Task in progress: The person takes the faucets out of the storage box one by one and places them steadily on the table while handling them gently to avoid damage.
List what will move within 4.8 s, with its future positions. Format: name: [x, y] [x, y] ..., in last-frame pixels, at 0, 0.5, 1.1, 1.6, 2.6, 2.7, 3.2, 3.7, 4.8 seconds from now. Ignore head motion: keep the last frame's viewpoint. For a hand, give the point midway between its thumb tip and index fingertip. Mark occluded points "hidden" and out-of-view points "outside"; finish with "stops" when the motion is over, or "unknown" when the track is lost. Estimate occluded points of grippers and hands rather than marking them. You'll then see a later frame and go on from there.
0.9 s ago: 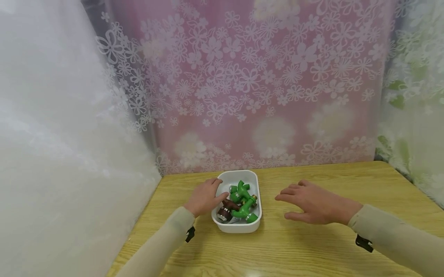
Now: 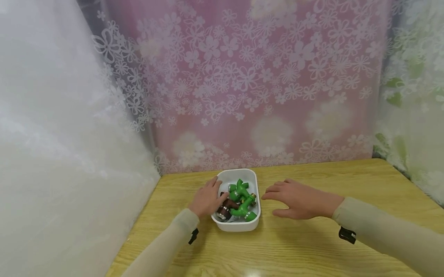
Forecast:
green faucet: [244, 209] [244, 209] [244, 209] [244, 212] [240, 210] [240, 209] [239, 200] [249, 191] [274, 184]
right hand: [270, 205] [258, 199] [246, 202] [248, 209] [245, 208] [245, 207] [247, 197] [256, 190] [282, 186]

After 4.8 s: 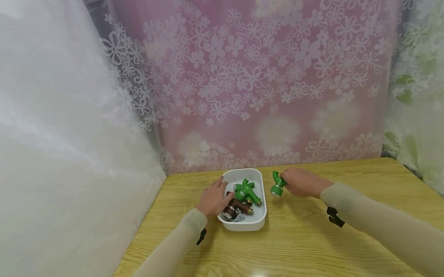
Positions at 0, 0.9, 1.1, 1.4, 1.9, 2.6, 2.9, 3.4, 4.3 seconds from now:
green faucet: [280, 184] [279, 191] [279, 191] [278, 192] [277, 192] [274, 191] stops
right hand: [288, 185] [292, 191] [287, 187] [284, 188] [282, 192] [280, 192] [277, 191] stops

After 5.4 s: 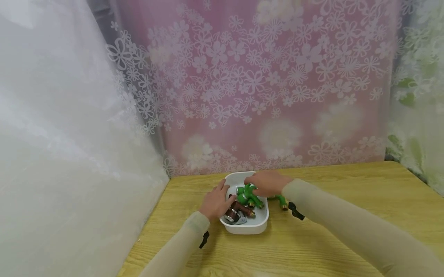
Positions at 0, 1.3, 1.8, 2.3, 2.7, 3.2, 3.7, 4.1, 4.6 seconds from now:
green faucet: [249, 195] [247, 198] [247, 198] [247, 197] [247, 196] [248, 191] [250, 184] [259, 180] [274, 182]
right hand: [253, 189] [249, 194] [249, 192] [249, 192] [250, 191] [249, 188] [252, 183] [261, 181] [277, 184]

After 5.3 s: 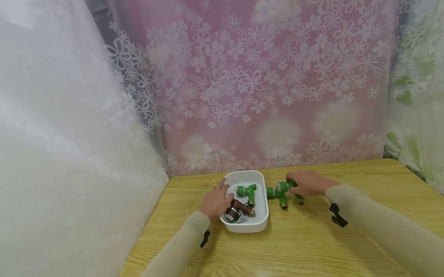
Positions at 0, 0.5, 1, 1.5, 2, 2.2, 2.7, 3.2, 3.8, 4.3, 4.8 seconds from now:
green faucet: [290, 186] [299, 190] stops
right hand: [291, 187] [299, 190] [297, 191] [297, 190] [296, 190] [297, 190] [297, 190] [295, 188] [278, 181] [256, 180] [245, 183]

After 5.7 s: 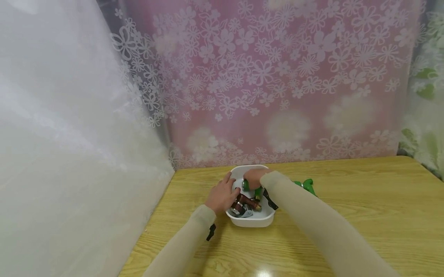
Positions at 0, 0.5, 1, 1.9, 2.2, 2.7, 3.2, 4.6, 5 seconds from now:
green faucet: [255, 189] [256, 189] [253, 184] [266, 178] [278, 180] [298, 179] [316, 181] [328, 186] [328, 187]
right hand: [252, 186] [255, 187] [254, 184] [269, 181] [280, 181] [299, 180] [315, 180] [327, 184] [326, 185]

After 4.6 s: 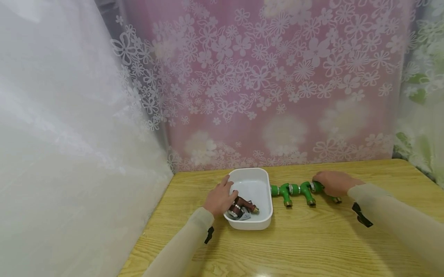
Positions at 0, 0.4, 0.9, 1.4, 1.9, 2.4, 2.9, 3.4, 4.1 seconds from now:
right hand: [323, 186] [323, 187] [323, 187] [322, 186] [317, 183] [298, 185] [277, 187] [258, 193] [246, 202]

